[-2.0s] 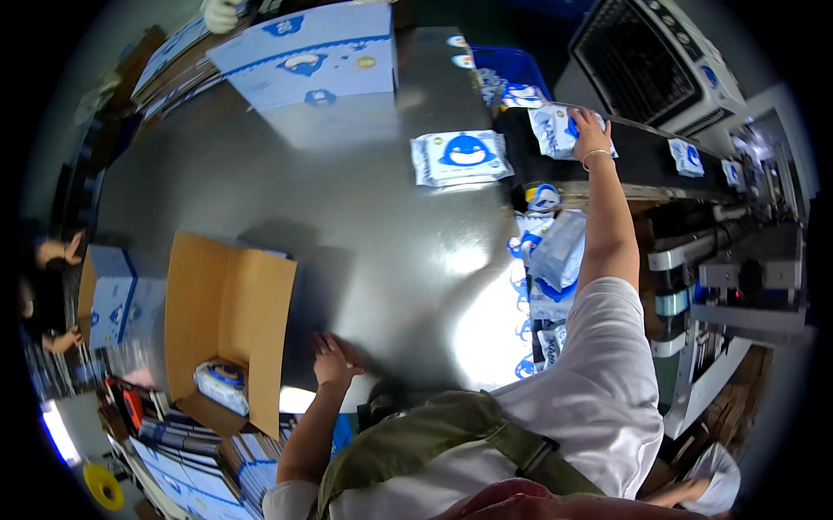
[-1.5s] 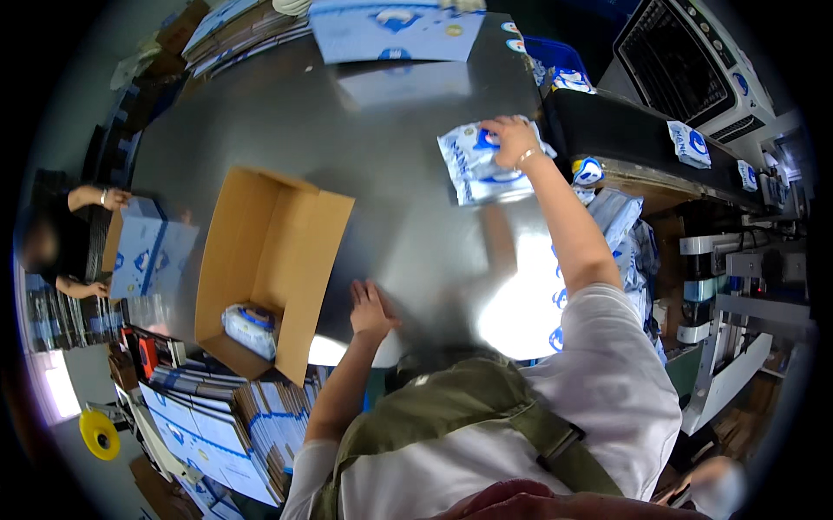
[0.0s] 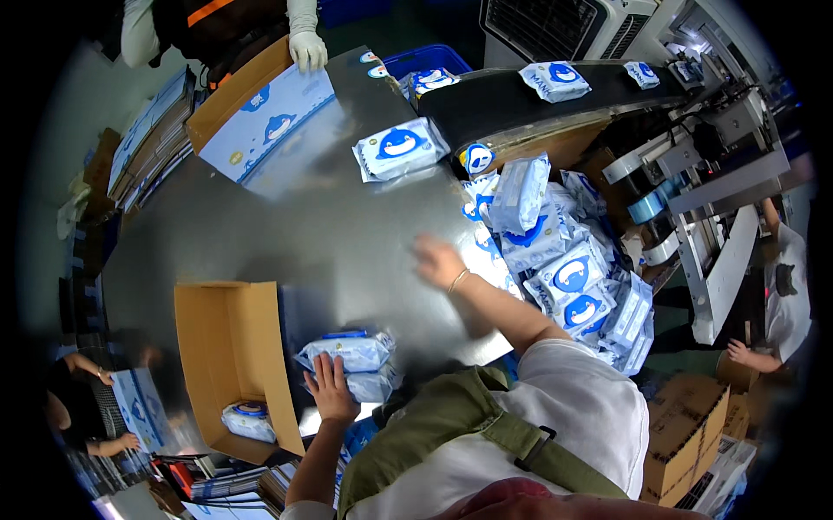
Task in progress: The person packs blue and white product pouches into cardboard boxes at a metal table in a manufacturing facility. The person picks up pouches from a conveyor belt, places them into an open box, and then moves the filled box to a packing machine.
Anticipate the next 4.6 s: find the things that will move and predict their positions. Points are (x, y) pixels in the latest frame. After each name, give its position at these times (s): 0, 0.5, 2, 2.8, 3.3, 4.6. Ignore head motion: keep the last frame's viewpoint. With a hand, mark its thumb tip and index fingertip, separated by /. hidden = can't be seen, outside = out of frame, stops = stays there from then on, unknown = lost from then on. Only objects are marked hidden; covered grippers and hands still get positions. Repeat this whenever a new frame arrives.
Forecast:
blue printed cardboard box: (237, 368) (237, 368) (237, 368) (249, 308) (259, 347) (146, 390)
blue printed cardboard box: hidden hidden outside outside outside (209, 453)
blue and white wipes pouch: (346, 351) (351, 357) (372, 342) (247, 411) (247, 411) hidden
blue and white wipes pouch: (362, 385) (372, 395) (378, 358) (245, 371) (245, 371) hidden
blue and white wipes pouch: (400, 149) (400, 149) (368, 313) (232, 344) (232, 344) hidden
blue and white wipes pouch: (554, 81) (489, 91) (391, 243) (245, 258) (245, 258) hidden
left hand: (347, 391)/(336, 358) (350, 391)/(340, 362) (366, 392)/(347, 378) (293, 379)/(285, 373) (265, 442)/(252, 438) (344, 475)/(315, 462)
right hand: (422, 268)/(417, 246) (504, 96)/(486, 72) (427, 245)/(409, 235) (227, 233)/(234, 233) (326, 330)/(329, 330) (170, 326)/(179, 322)

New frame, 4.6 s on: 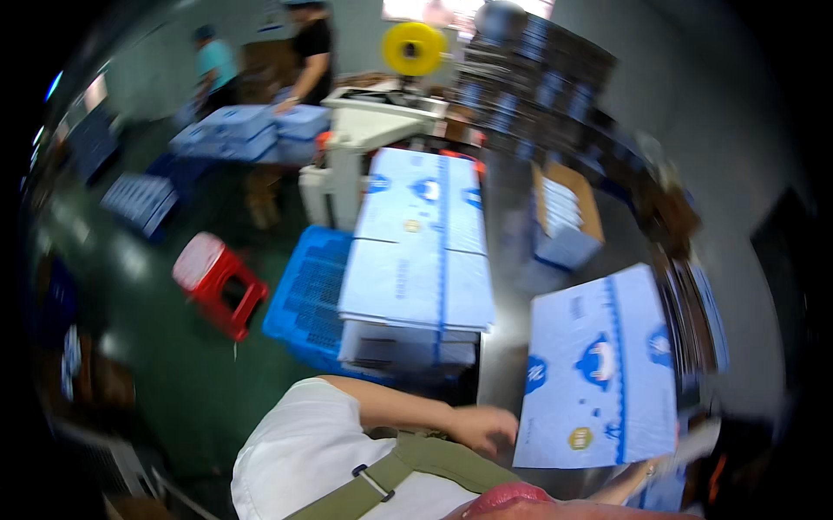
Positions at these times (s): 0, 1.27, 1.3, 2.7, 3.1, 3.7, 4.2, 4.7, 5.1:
blue printed cardboard box: (599, 370) (596, 468) (606, 463) (561, 441) (565, 428) (545, 420) (545, 428) (558, 429) (561, 432)
blue and white wipes pouch: hidden hidden hidden hidden hidden outside outside (629, 490) (523, 404)
left hand: (488, 457)/(513, 439) (526, 469)/(531, 452) (538, 470)/(548, 450) (555, 378)/(552, 369) (549, 371)/(549, 359) (543, 362)/(542, 351) (545, 365)/(544, 352) (559, 376)/(552, 366) (547, 366)/(544, 362)
right hand: (664, 400)/(657, 400) outside outside (540, 484)/(562, 469) (538, 467)/(558, 462) outside outside (591, 512)/(604, 490) (516, 423)/(529, 411)

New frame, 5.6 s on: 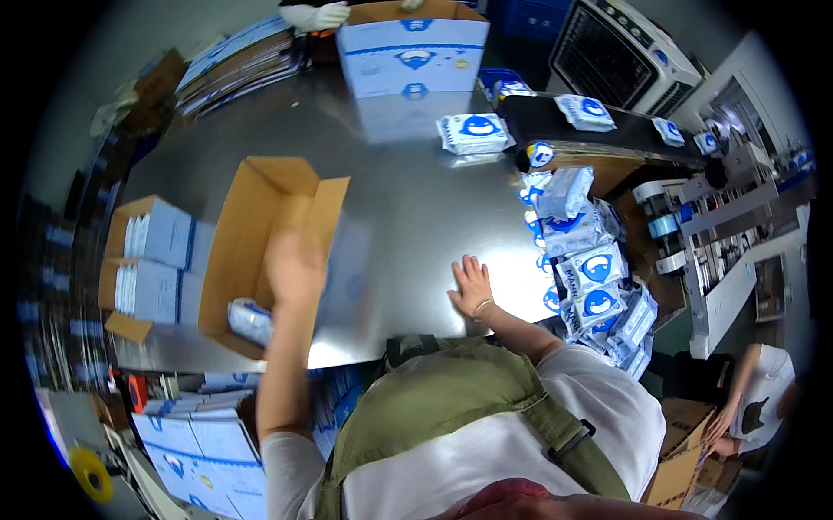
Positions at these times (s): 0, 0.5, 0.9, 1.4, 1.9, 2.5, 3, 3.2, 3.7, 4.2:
blue and white wipes pouch: (474, 133) (474, 133) (474, 133) (473, 281) (425, 259) (379, 331) (379, 332) (378, 332) (377, 320) (376, 303)
blue and white wipes pouch: (584, 112) (513, 98) (450, 113) (469, 252) (425, 223) (370, 292) (370, 293) (369, 290) (377, 280) (398, 275)
blue and white wipes pouch: (668, 131) (668, 131) (668, 131) (668, 131) (668, 131) (668, 131) (668, 131) (668, 131) (446, 240) (409, 240)
blue and white wipes pouch: hidden (649, 98) (649, 98) (649, 98) (649, 98) (649, 98) (495, 82) (462, 94) (442, 193) (418, 210)
left hand: (313, 250)/(304, 237) (394, 317)/(369, 273) (395, 315)/(372, 272) (386, 337)/(369, 316) (407, 315)/(401, 279) (351, 338)/(348, 303) (352, 345)/(348, 306) (351, 340)/(348, 302) (358, 326)/(369, 288) (384, 298)/(379, 302)
right hand: (451, 293)/(458, 263) (537, 129)/(525, 94) (464, 126)/(450, 105) (494, 282)/(473, 266) (426, 245)/(432, 203) (476, 174)/(481, 146) (516, 110)/(499, 83) (461, 119)/(446, 100) (466, 237)/(455, 191) (435, 220)/(429, 204)

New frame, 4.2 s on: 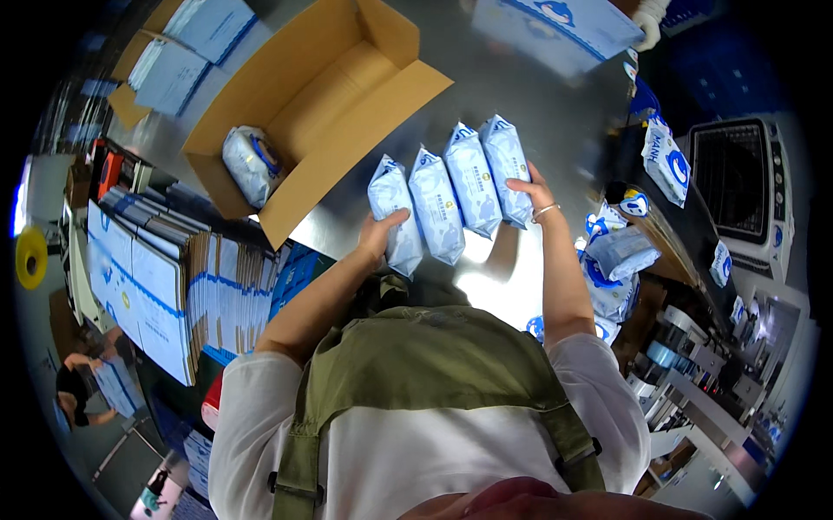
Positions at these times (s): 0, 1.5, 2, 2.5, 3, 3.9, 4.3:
blue printed cardboard box: (312, 117) (253, 154) (182, 95) (172, 84) stops
blue printed cardboard box: (137, 292) (137, 292) (137, 292) (129, 289) (133, 186) (334, 161) (370, 160)
blue and white wipes pouch: (394, 216) (231, 142) (231, 142) hidden hidden hidden hidden
blue and white wipes pouch: (436, 205) (261, 149) (261, 149) hidden hidden hidden hidden
blue and white wipes pouch: (472, 182) (319, 150) (319, 150) hidden hidden hidden hidden
blue and white wipes pouch: (508, 170) (354, 163) (354, 163) hidden hidden hidden hidden
left hand: (406, 217)/(398, 211) (216, 205)/(205, 187) (168, 329)/(142, 334) (167, 331)/(158, 341) (283, 300)/(253, 265) (300, 158)/(262, 114) (312, 207)/(326, 210)
right hand: (509, 183)/(514, 161) (381, 206)/(377, 202) (222, 126)/(223, 126) (169, 222)/(176, 200) (273, 11)/(250, 18) (442, 56)/(450, 16) (440, 231)/(447, 173)

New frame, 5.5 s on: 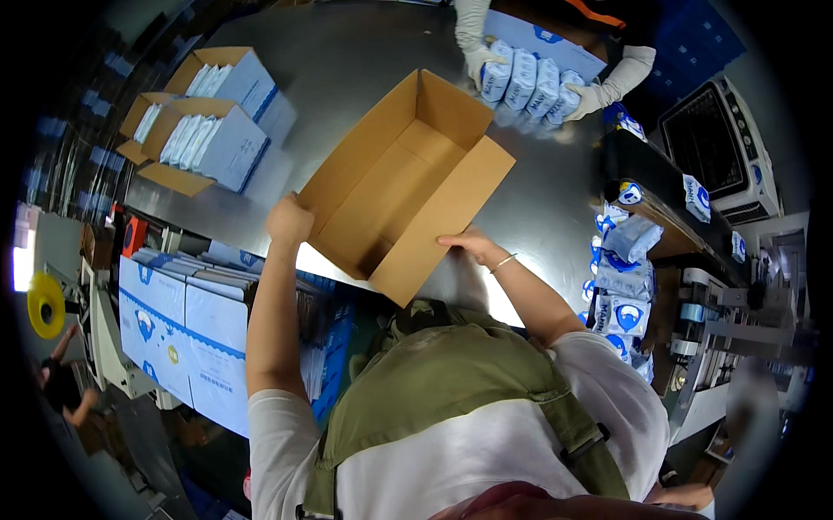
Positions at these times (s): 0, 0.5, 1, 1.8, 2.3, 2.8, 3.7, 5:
blue printed cardboard box: (401, 185) (386, 173) (381, 188) (383, 191) (410, 175) (408, 172) (350, 166) (345, 172)
blue and white wipes pouch: (696, 198) (696, 198) (696, 198) (577, 178) (347, 225) (350, 240) (303, 225) (303, 225)
blue and white wipes pouch: hidden (740, 208) (740, 208) (740, 208) (740, 208) (740, 208) (604, 130) (459, 246)
blue and white wipes pouch: hidden hidden (716, 213) (716, 213) (716, 213) (716, 213) (606, 124) (483, 231)
left hand: (312, 209)/(295, 199) (310, 207)/(296, 202) (297, 215)/(288, 210) (298, 213)/(286, 210) (309, 194)/(301, 198) (309, 196)/(304, 197) (381, 256)/(378, 232) (431, 243)/(409, 227)
right hand: (439, 242)/(437, 224) (426, 211)/(431, 176) (498, 218)/(500, 193) (552, 209)/(572, 181) (367, 204)/(364, 204) (340, 226)/(338, 200) (585, 141)/(585, 109) (501, 218)/(506, 191)

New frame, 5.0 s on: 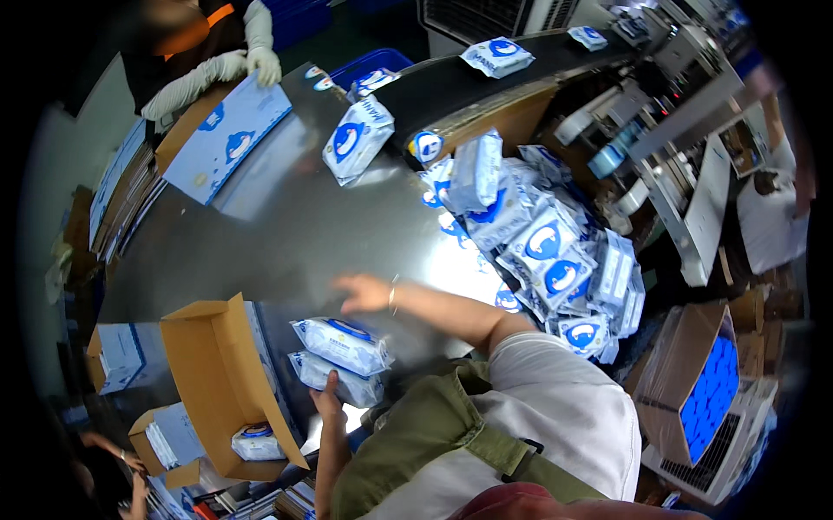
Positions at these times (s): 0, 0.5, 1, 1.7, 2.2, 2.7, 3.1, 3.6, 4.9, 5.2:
blue printed cardboard box: (234, 383) (234, 383) (234, 383) (234, 383) (234, 383) (234, 383) (244, 374) (289, 397) (163, 462) (163, 462)
blue printed cardboard box: hidden hidden hidden hidden outside outside outside outside (202, 503) (258, 385)
blue and white wipes pouch: (336, 378) (341, 389) (335, 388) (342, 377) (358, 371) (198, 462) (252, 437) (252, 437) hidden hidden
blue and white wipes pouch: (341, 344) (346, 347) (344, 345) (348, 341) (358, 334) (180, 423) (226, 403) (226, 403) hidden hidden
blue and white wipes pouch: (358, 138) (358, 138) (349, 197) (370, 247) (369, 294) (162, 359) (212, 380) (212, 380) hidden hidden
blue and white wipes pouch: (497, 57) (431, 80) (338, 162) (361, 209) (383, 251) (153, 252) (215, 318) (215, 318) hidden hidden
left hand: (333, 374)/(314, 372) (341, 383)/(327, 377) (335, 382)/(323, 375) (341, 377)/(334, 374) (351, 371)/(351, 363) (214, 455)/(201, 453) (290, 420)/(263, 416) (296, 484)/(273, 473) (328, 483)/(320, 477) (258, 470)/(207, 441)
right hand: (346, 313)/(330, 285) (456, 82)/(428, 60) (342, 175)/(321, 158) (367, 231)/(362, 194) (393, 243)/(384, 236) (185, 251)/(170, 221) (196, 297)/(193, 285) (360, 335)/(354, 326) (187, 389)/(200, 380) (354, 373)/(360, 359)

